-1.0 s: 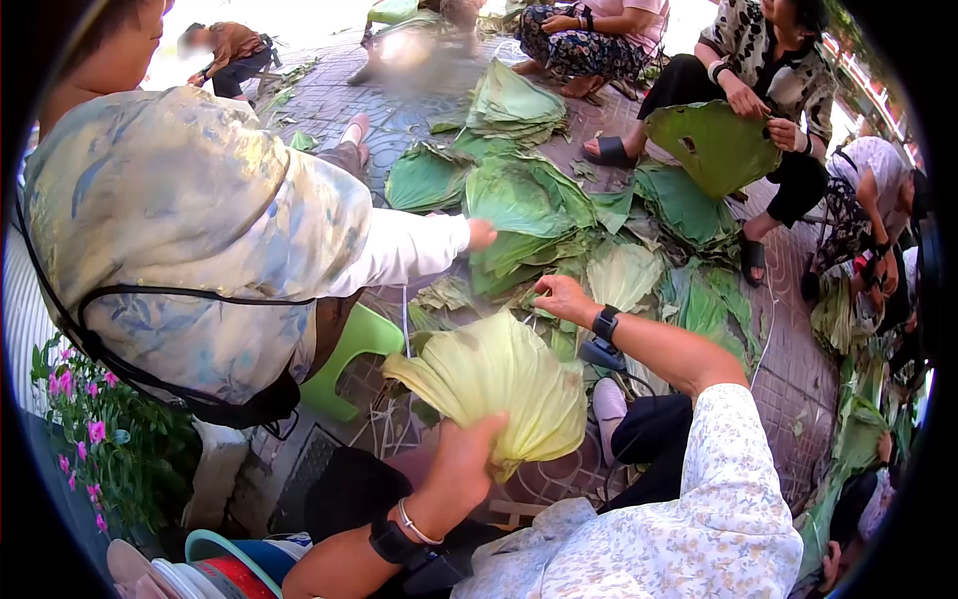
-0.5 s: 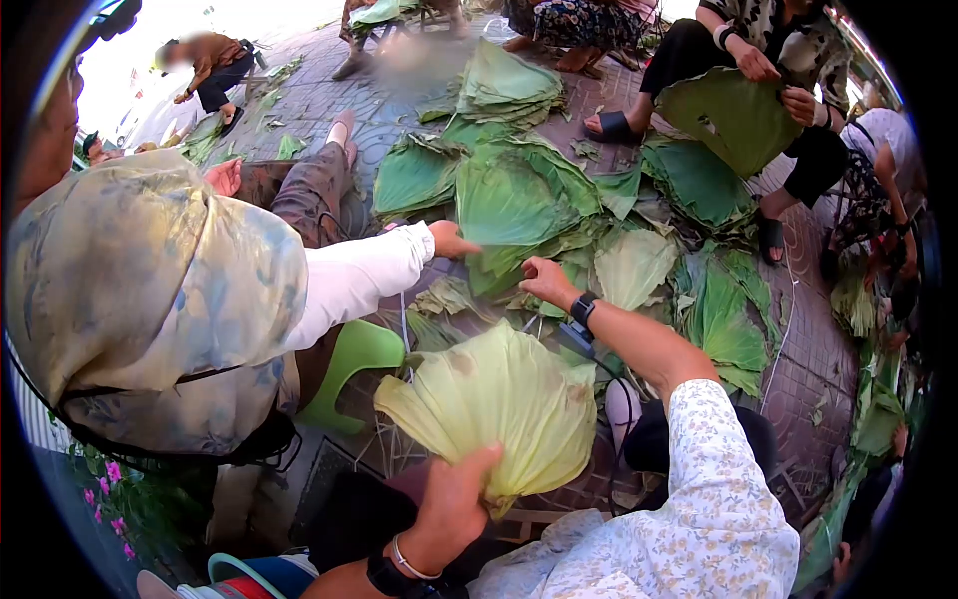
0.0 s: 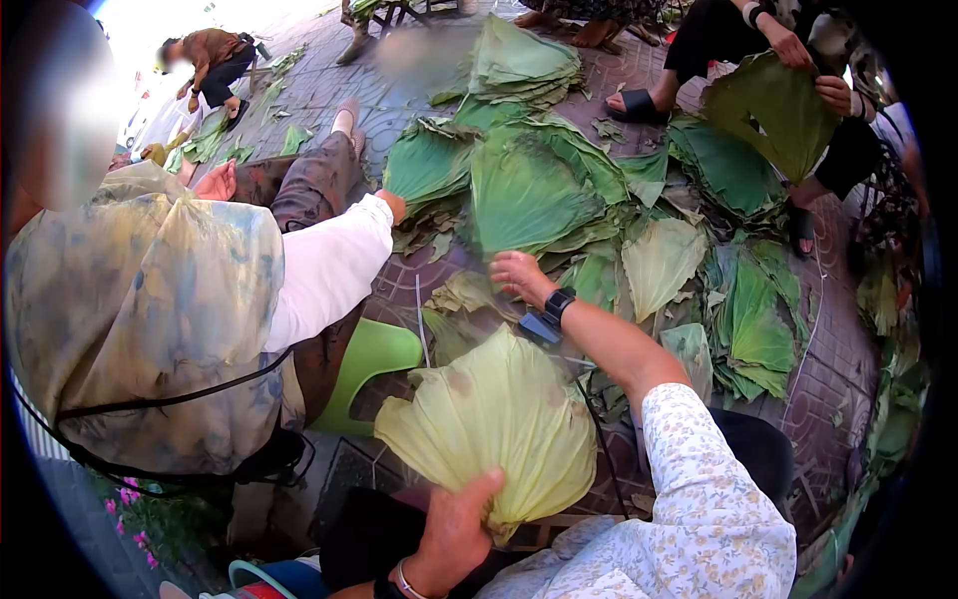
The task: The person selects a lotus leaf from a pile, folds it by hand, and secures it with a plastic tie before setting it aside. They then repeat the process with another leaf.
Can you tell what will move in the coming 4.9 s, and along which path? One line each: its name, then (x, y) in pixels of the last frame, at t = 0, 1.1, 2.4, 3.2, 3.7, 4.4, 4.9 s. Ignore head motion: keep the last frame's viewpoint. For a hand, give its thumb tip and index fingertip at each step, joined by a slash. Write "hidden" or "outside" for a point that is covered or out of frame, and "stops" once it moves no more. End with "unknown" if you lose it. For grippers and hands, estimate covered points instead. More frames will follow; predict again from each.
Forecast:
bunch of pale yellow-green folded lotus leaves: (497, 427) (488, 442) (516, 480) (527, 481) (519, 468) (512, 432) (582, 480)
left hand: (498, 498)/(502, 464) (496, 504)/(490, 458) (531, 472)/(541, 436) (494, 465)/(546, 450) (553, 501)/(556, 463) (537, 496)/(544, 455) (579, 512)/(576, 484)
right hand: (492, 264)/(493, 256) (568, 260)/(576, 249) (571, 488)/(559, 475) (561, 540)/(548, 531) (562, 541)/(548, 538) (577, 445)/(567, 430) (583, 441)/(557, 425)

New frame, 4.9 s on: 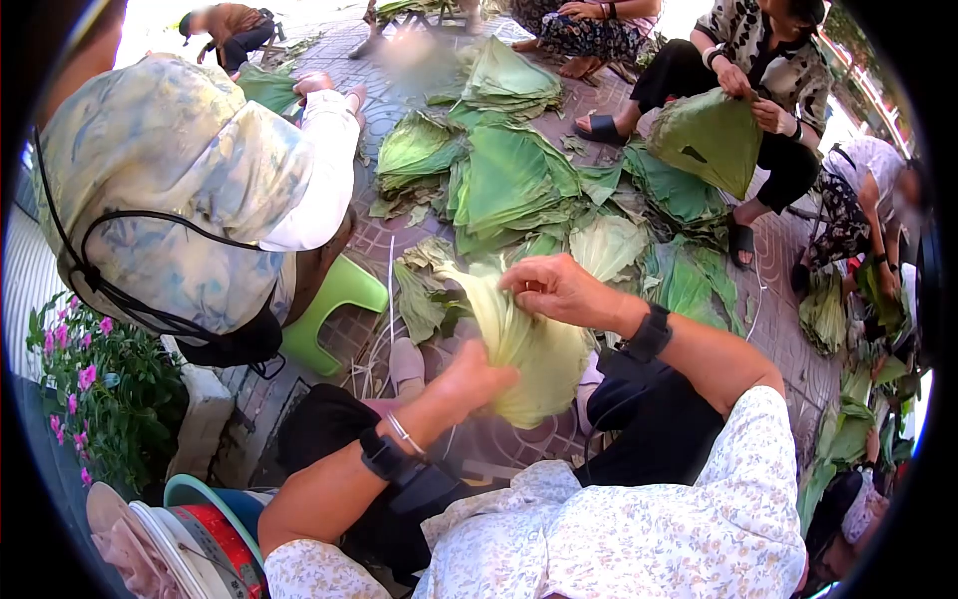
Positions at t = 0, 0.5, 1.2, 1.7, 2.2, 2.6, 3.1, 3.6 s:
bunch of pale yellow-green folded lotus leaves: (524, 341) (528, 352) (459, 301) (440, 312) (439, 315) (438, 315) (478, 330) (488, 356)
left hand: (522, 373)/(519, 357) (531, 387)/(539, 362) (485, 330)/(483, 308) (489, 332)/(492, 313) (499, 332)/(492, 309) (496, 342)/(490, 322) (505, 358)/(503, 336) (507, 389)/(510, 365)
right hand: (524, 299)/(504, 285) (515, 306)/(507, 295) (494, 330)/(476, 292) (495, 339)/(476, 301) (494, 342)/(476, 303) (492, 348)/(474, 311) (498, 309)/(491, 296) (521, 293)/(520, 288)

